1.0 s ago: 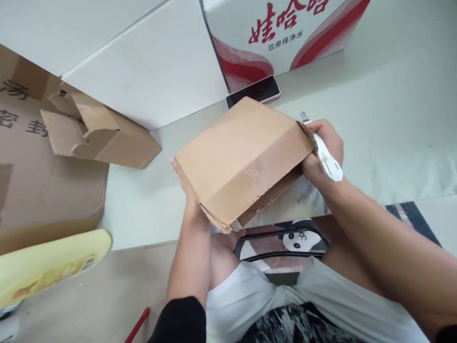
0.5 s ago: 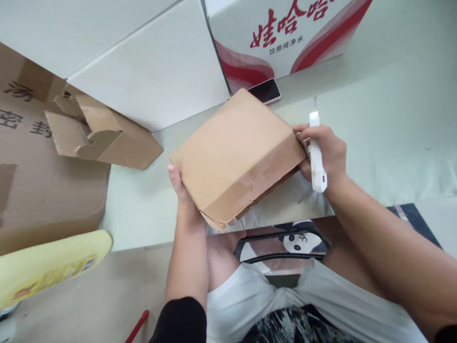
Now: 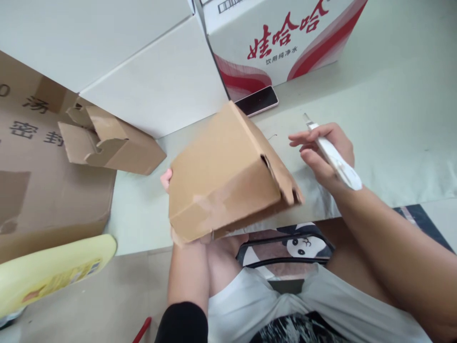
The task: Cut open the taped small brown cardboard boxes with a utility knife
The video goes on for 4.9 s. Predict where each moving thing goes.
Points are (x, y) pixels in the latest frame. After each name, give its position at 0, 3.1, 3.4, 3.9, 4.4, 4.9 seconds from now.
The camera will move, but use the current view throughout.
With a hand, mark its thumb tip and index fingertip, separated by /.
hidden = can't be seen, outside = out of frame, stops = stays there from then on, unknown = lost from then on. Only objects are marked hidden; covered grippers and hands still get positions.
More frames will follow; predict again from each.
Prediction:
small taped brown cardboard box: (228, 176) (243, 163) (250, 174) (251, 179) stops
white utility knife: (333, 155) (331, 138) (340, 140) (320, 152) stops
left hand: (172, 168)/(184, 174) (184, 165)/(191, 176) (187, 165)/(196, 174) (188, 163)/(200, 171) stops
right hand: (299, 153)/(306, 143) (301, 137)/(310, 134) (304, 134)/(316, 133) (290, 148)/(300, 142) (289, 149)/(297, 144) (286, 147)/(292, 148)

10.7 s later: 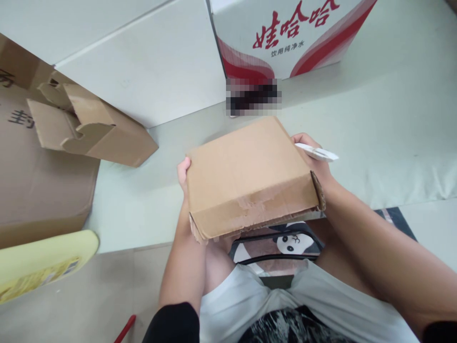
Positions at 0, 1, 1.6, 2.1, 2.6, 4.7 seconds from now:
small taped brown cardboard box: (253, 179) (253, 178) (254, 178) (255, 178) (255, 179) (252, 212)
left hand: (188, 157)/(204, 161) (188, 157)/(200, 163) (188, 158)/(200, 164) (187, 159)/(199, 164) (186, 158)/(197, 164) (200, 162)/(215, 162)

